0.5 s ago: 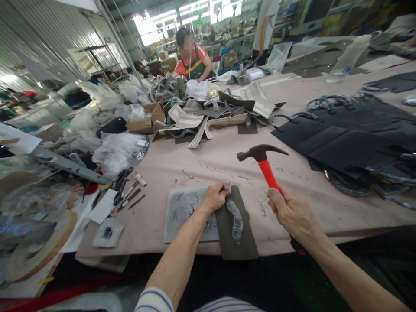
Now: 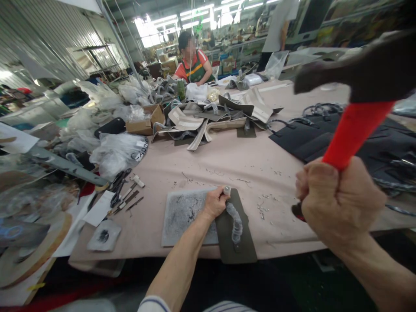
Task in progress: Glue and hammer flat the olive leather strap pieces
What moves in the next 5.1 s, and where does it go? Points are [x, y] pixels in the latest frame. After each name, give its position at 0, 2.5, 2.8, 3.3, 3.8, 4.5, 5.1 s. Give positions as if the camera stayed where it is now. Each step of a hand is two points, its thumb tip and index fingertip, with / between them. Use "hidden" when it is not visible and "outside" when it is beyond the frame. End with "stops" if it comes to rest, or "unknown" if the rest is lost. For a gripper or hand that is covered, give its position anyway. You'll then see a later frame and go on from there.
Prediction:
claw hammer with red and black handle: [340, 146] [269, 214] stops
small metal punch: [226, 192] [214, 189] [205, 186] [213, 193] [219, 196] [222, 195] [225, 198]
olive leather panel with wrapped strap: [198, 136] [193, 145] [210, 145] [230, 235] [232, 236] stops
left hand: [228, 197]/[230, 196] [220, 189]/[219, 189] [212, 186]/[210, 187] [221, 195]/[218, 194] [226, 198]/[224, 197] [228, 199]/[227, 198] [228, 202]/[229, 202]
right hand: [296, 176]/[296, 187] [197, 146]/[196, 141] [229, 170]/[226, 154] [244, 210]/[228, 206] [232, 227]/[231, 212] [229, 233]/[231, 213] [267, 218]/[271, 212]

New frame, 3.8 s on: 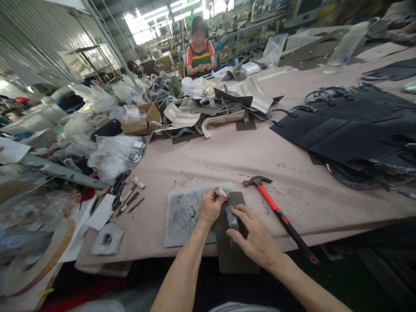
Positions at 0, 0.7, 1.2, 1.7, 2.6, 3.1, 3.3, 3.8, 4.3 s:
claw hammer with red and black handle: [276, 211] [276, 211] [276, 209] [274, 189] [274, 202] [280, 217] [280, 217] [280, 217] [275, 206]
small metal punch: [220, 192] [223, 192] [226, 194] [227, 196] [229, 198] [218, 188] [201, 175] [221, 188] [223, 190]
olive leather panel with wrapped strap: [235, 232] [237, 231] [238, 233] [238, 233] [238, 233] [237, 236] [228, 218] [237, 227] [239, 229]
left hand: [227, 195]/[225, 193] [229, 195]/[228, 194] [229, 198]/[230, 198] [229, 200]/[231, 201] [229, 202]/[233, 199] [225, 192]/[223, 191] [211, 179]/[208, 177] [228, 191]/[225, 190] [229, 193]/[227, 192]
right hand: [234, 224]/[233, 208] [232, 230]/[233, 210] [271, 212]/[275, 205] [270, 200]/[274, 209] [277, 209]/[282, 216] [240, 226]/[232, 224] [247, 213]/[244, 213] [230, 216]/[233, 212] [267, 206]/[273, 202]

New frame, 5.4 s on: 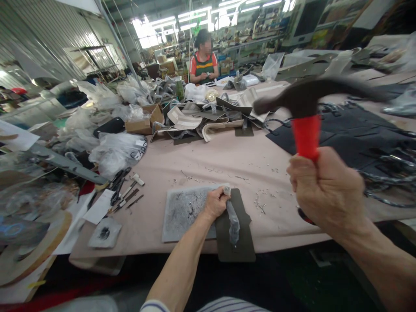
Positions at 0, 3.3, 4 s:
claw hammer with red and black handle: [307, 149] hidden [150, 194]
small metal punch: [226, 192] [128, 216] [128, 216]
worn white plastic cutting board: [194, 213] [203, 212] [200, 208]
left hand: [228, 197]/[230, 197] [176, 216]/[175, 211] [131, 209]/[131, 202]

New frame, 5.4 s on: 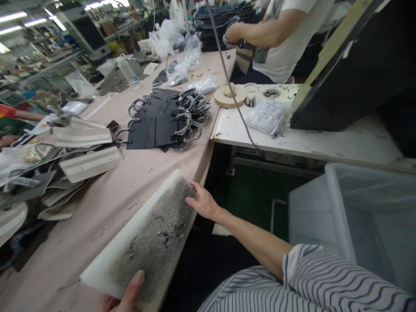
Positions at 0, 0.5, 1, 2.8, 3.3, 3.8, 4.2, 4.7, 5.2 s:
worn white plastic cutting board: [146, 243] [182, 234] outside [181, 197] [117, 183] [178, 188] [150, 233] outside outside

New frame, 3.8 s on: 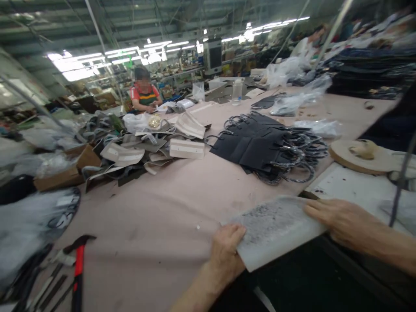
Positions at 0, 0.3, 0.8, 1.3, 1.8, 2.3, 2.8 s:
worn white plastic cutting board: [276, 228] [265, 256] [124, 301] [103, 274] [149, 261] [280, 250] [210, 257]
left hand: [251, 251]/[250, 234] [240, 294]/[241, 274] outside outside [139, 309]/[137, 286] unknown

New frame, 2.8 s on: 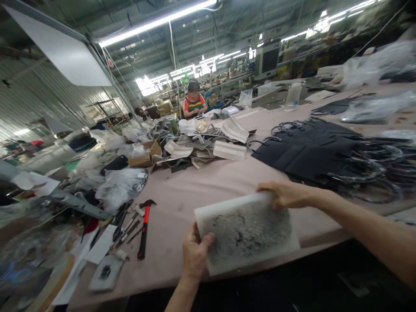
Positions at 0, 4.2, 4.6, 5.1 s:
pile of olive and beige leather panels: [205, 146] [193, 150] [197, 160] [204, 156]
left hand: [212, 233]/[206, 222] [160, 139]/[156, 142] unknown
right hand: [272, 202]/[259, 194] [193, 133]/[197, 131] [196, 143]/[196, 141] [198, 157]/[195, 157]

